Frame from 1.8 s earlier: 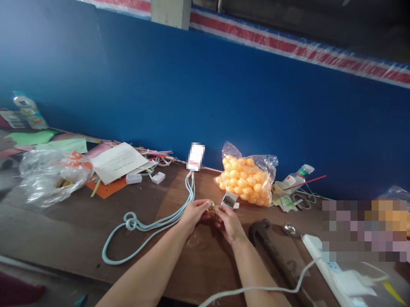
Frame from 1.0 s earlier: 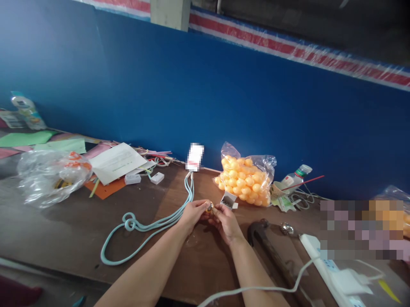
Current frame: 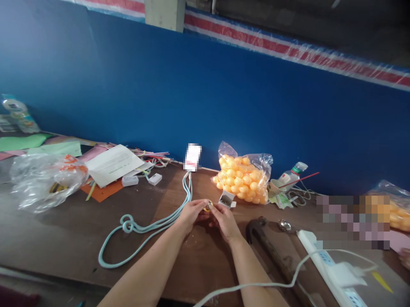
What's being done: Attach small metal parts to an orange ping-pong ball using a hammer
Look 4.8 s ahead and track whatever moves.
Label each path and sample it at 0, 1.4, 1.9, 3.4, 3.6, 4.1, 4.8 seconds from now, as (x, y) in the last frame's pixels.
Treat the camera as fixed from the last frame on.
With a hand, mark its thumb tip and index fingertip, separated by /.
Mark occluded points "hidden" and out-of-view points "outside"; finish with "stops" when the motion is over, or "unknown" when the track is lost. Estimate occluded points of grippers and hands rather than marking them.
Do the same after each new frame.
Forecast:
claw hammer with wooden handle: (274, 255) (257, 241) (227, 237) stops
right hand: (212, 206)/(208, 205) (257, 240)/(252, 246) (226, 236)/(223, 243) (227, 241)/(225, 250) (228, 240)/(225, 248) (227, 239)/(227, 250) (227, 241)/(227, 253)

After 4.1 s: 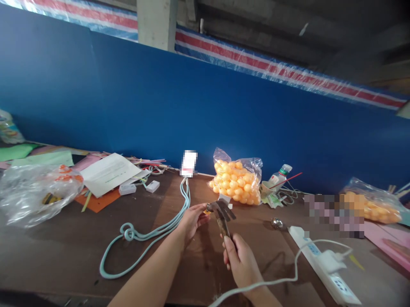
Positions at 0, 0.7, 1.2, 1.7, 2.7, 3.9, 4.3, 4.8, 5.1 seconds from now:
orange ping-pong ball with metal cap: (208, 211) (208, 209) (207, 208) (208, 210) (205, 206) (204, 207) (204, 207) (204, 204) (203, 203)
claw hammer with wooden handle: (226, 236) (227, 237) (227, 237) (229, 237) (248, 244) (268, 244) stops
left hand: (208, 205)/(209, 205) (209, 204)/(209, 204) (206, 203)/(207, 206) (207, 205)/(208, 205) (203, 202)/(204, 203) (205, 203)/(205, 203) (205, 203)/(204, 202) (202, 201)/(204, 201) (201, 200)/(202, 201)
right hand: (228, 238)/(228, 250) (228, 240)/(228, 252) (228, 242)/(228, 252) (229, 241)/(229, 253) (249, 248)/(250, 245) (223, 204)/(222, 208) (223, 203)/(223, 205) (216, 200)/(215, 201) (213, 206)/(212, 206)

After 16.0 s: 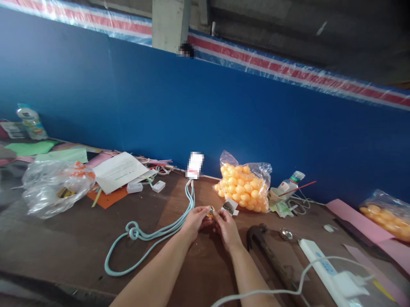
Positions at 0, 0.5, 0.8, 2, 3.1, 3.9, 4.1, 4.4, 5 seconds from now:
claw hammer with wooden handle: (274, 260) (275, 257) (272, 259) (229, 243) (231, 242) (228, 244) (233, 245) (232, 245) (229, 241)
right hand: (216, 212)/(215, 215) (269, 251)/(272, 246) (277, 270)/(281, 268) (230, 246)/(226, 252) (232, 250)/(229, 255) (229, 250)/(225, 255) (235, 253)/(230, 253) (234, 254)/(229, 254) (231, 250)/(226, 251)

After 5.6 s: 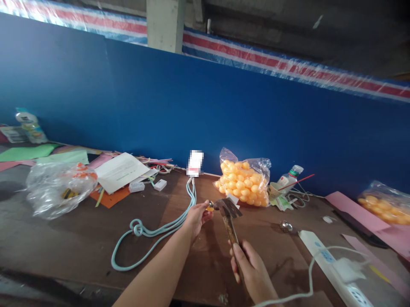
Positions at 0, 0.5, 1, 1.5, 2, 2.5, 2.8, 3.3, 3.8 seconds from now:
claw hammer with wooden handle: (233, 236) (275, 247) (275, 248) stops
right hand: (234, 244)/(230, 249) (278, 254)/(280, 250) (268, 244)/(269, 235) (216, 199)/(212, 198) (215, 206)/(211, 202) (213, 207)/(210, 202) (216, 205)/(210, 202) (215, 206)/(211, 203) (230, 199)/(228, 197)

